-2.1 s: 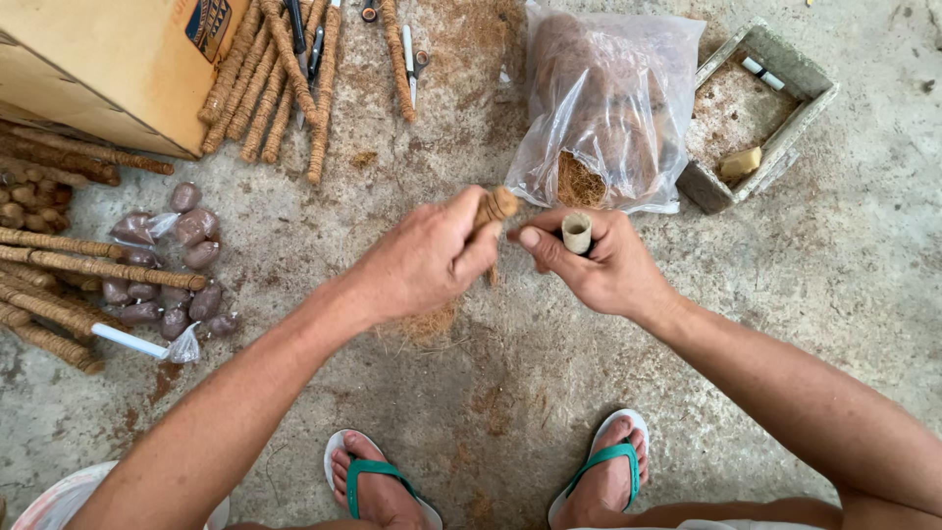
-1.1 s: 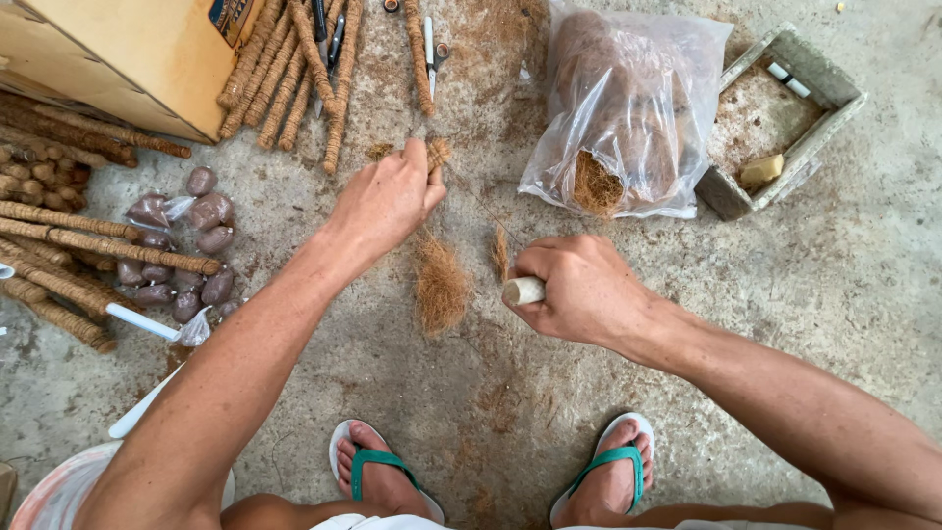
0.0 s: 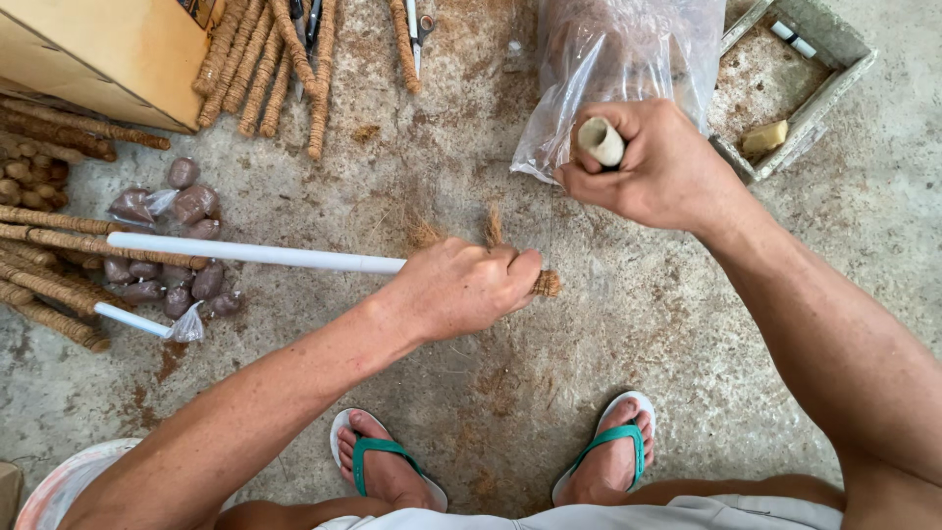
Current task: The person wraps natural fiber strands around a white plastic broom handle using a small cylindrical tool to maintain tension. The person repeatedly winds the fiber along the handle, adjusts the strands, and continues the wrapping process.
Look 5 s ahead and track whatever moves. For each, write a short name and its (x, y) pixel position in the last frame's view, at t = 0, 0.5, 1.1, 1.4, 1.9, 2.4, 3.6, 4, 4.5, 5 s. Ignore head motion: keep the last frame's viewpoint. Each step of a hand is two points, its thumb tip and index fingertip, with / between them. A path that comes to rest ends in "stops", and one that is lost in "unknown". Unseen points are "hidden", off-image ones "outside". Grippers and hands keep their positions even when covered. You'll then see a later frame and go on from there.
white plastic pole with coir fiber wrapping: (336, 261) (421, 196) (272, 293) (332, 272) (462, 219) (442, 213) (415, 231) (392, 232) (391, 222) (376, 216)
cylindrical thread spool: (602, 144) (561, 193) (498, 322) (565, 212) (556, 182) (490, 296) (554, 143) (530, 202) (498, 243) (504, 265)
left hand: (526, 294)/(504, 277) (467, 167)/(450, 194) (441, 227)/(447, 228) (505, 253)/(500, 263) (510, 208)/(497, 226) (476, 203)/(465, 218) (496, 198)/(508, 200) (456, 182)/(447, 207) (447, 160)/(434, 190) (423, 133)/(411, 168)
right hand: (577, 177)/(599, 180) (521, 208)/(546, 227) (507, 300)/(516, 295) (534, 242)/(555, 232) (525, 191)/(527, 217) (490, 292)/(509, 272) (507, 163)/(512, 180) (489, 225)/(516, 226) (474, 238)/(497, 220) (482, 243)/(518, 238)

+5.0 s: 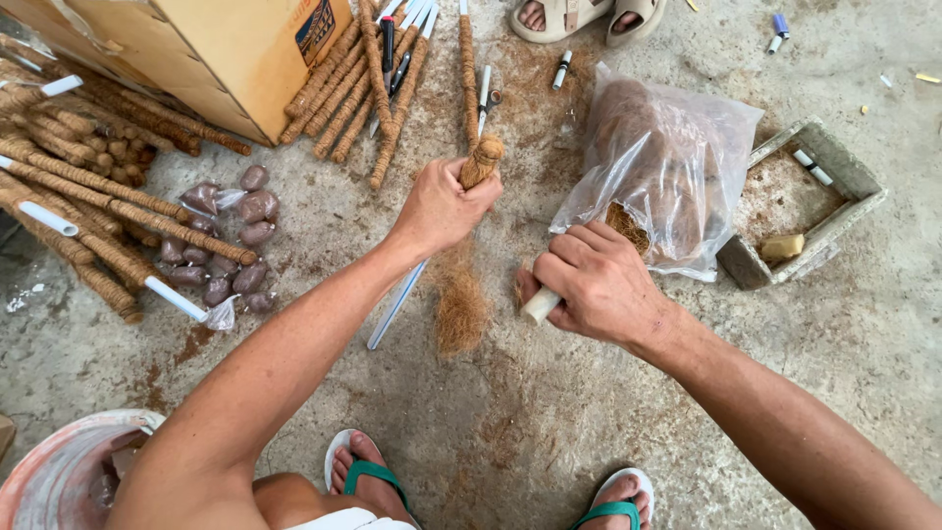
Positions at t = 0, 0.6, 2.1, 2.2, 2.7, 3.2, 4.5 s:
white plastic pole with coir fiber wrapping: (434, 243) (391, 276) (436, 247) (379, 274) (422, 265) (469, 255) (530, 352)
cylindrical thread spool: (543, 303) (526, 342) (524, 349) (515, 355) (591, 206) (620, 194) (566, 278)
left hand: (490, 182)/(473, 208) (516, 225)/(507, 245) (505, 211)/(497, 230) (506, 224)/(488, 243) (560, 282)/(550, 299) (533, 192)/(510, 215) (599, 372)/(590, 365)
right hand: (527, 281)/(560, 282) (531, 305)/(550, 306) (525, 307)/(551, 316) (523, 314)/(550, 324) (567, 203)/(589, 223) (585, 185)/(587, 208) (542, 301)/(546, 297)

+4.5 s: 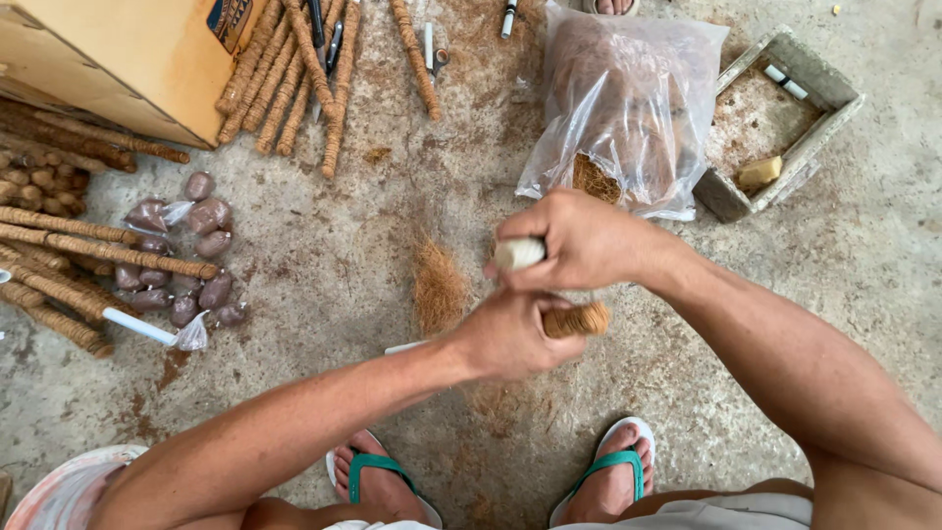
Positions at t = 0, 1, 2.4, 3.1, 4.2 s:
white plastic pole with coir fiber wrapping: (500, 333) (438, 255) (431, 247) (436, 240) (431, 232)
cylindrical thread spool: (521, 253) (521, 192) (520, 172) (523, 162) (521, 160)
left hand: (573, 342)/(564, 336) (491, 243)/(486, 208) (438, 183)/(446, 173) (378, 185)/(403, 159) (436, 215)/(437, 201)
right hand: (498, 282)/(504, 277) (481, 218)/(480, 187) (472, 187)/(473, 169) (476, 177)/(494, 184) (471, 179)/(472, 163)

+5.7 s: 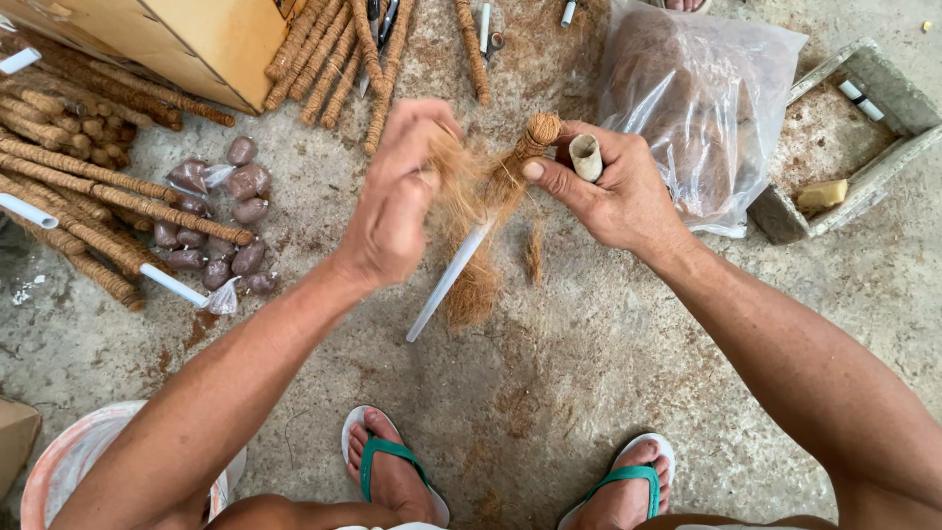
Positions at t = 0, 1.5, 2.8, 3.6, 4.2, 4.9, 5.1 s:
left hand: (432, 178)/(449, 179) (538, 254)/(548, 239) (518, 206)/(512, 191) (507, 220)/(491, 213) (503, 220)/(537, 206) (499, 231)/(520, 181) (501, 224)/(511, 191)
right hand: (531, 175)/(535, 168) (525, 173)/(526, 155) (524, 172)/(529, 166) (523, 177)/(529, 169) (523, 175)/(521, 152) (520, 177)/(541, 183) (519, 177)/(550, 189)

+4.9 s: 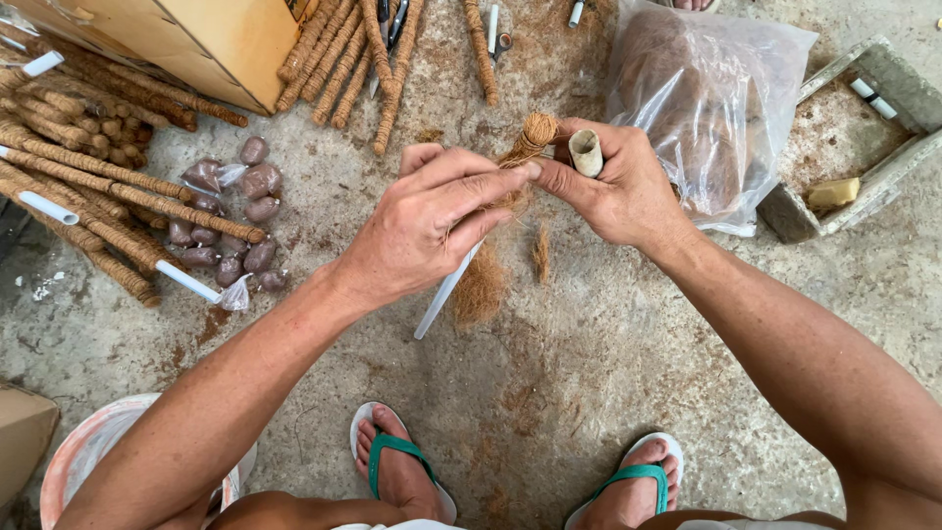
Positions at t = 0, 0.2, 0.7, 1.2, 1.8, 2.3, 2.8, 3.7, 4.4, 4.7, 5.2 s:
white plastic pole with coir fiber wrapping: (483, 225) (483, 227) (485, 227) (481, 226) (477, 228) (476, 232) (477, 237) (477, 245) (474, 240) (469, 231) (477, 233)
cylindrical thread spool: (586, 153) (585, 153) (586, 155) (582, 156) (579, 162) (585, 184) (567, 207) (566, 190) (566, 196) (560, 197) (582, 168)
left hand: (507, 227)/(528, 176) (509, 219)/(519, 186) (499, 228)/(515, 220) (523, 234)/(510, 211) (523, 213)/(502, 197) (521, 208)/(494, 196) (516, 212)/(487, 200) (507, 221)/(482, 204) (486, 201)/(484, 178) (484, 191)/(501, 152) (498, 200)/(519, 161)
right hand: (529, 173)/(549, 179) (527, 173)/(558, 185) (532, 173)/(536, 171) (522, 177)/(561, 192) (519, 188)/(528, 186) (519, 224)/(554, 208) (513, 232)/(546, 196) (525, 226)/(539, 203) (510, 221)/(544, 197) (514, 256)/(538, 181) (519, 221)/(547, 195)

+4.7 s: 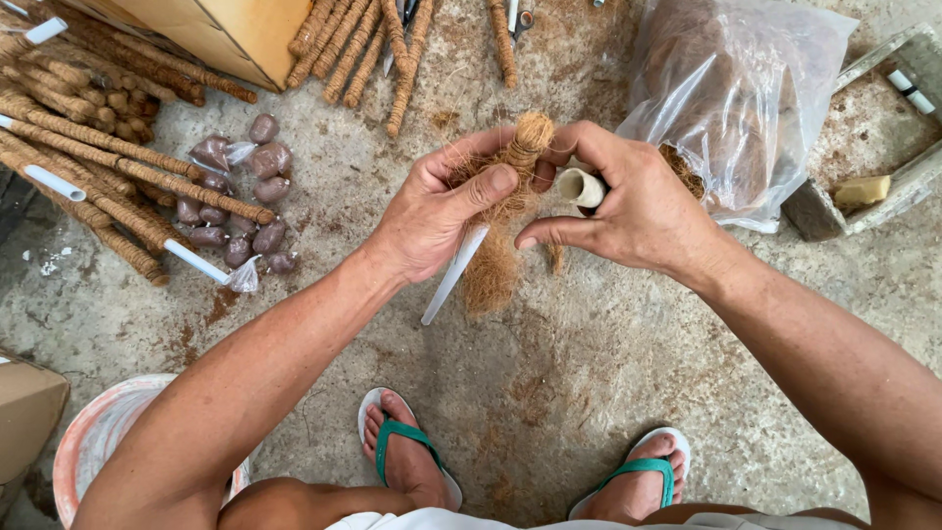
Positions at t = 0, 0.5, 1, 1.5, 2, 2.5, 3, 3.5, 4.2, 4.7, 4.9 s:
white plastic pole with coir fiber wrapping: (483, 221) (491, 223) (500, 226) (502, 223) (511, 204) (522, 209) (506, 220) (492, 223) (529, 218) (528, 222) (521, 207)
cylindrical thread spool: (580, 188) (605, 158) (608, 153) (612, 148) (607, 162) (602, 176) (619, 161) (648, 144) (683, 165) (672, 169) (662, 176)
left hand: (501, 179)/(519, 139) (515, 189)/(537, 148) (526, 198)/(559, 161) (542, 211)/(564, 139) (540, 204)/(529, 131) (545, 207)/(533, 137) (545, 203)/(559, 128) (537, 179)/(548, 119) (568, 195)/(585, 104) (565, 202)/(578, 117) (572, 204)/(584, 128)
right hand: (529, 249)/(557, 170) (536, 212)/(565, 185) (537, 196)/(561, 170) (549, 194)/(572, 160) (530, 192)/(563, 170) (531, 199)/(564, 174) (550, 191)/(574, 178) (602, 164)/(586, 132) (656, 155)/(603, 168) (598, 155)/(593, 159) (581, 172)/(596, 168)

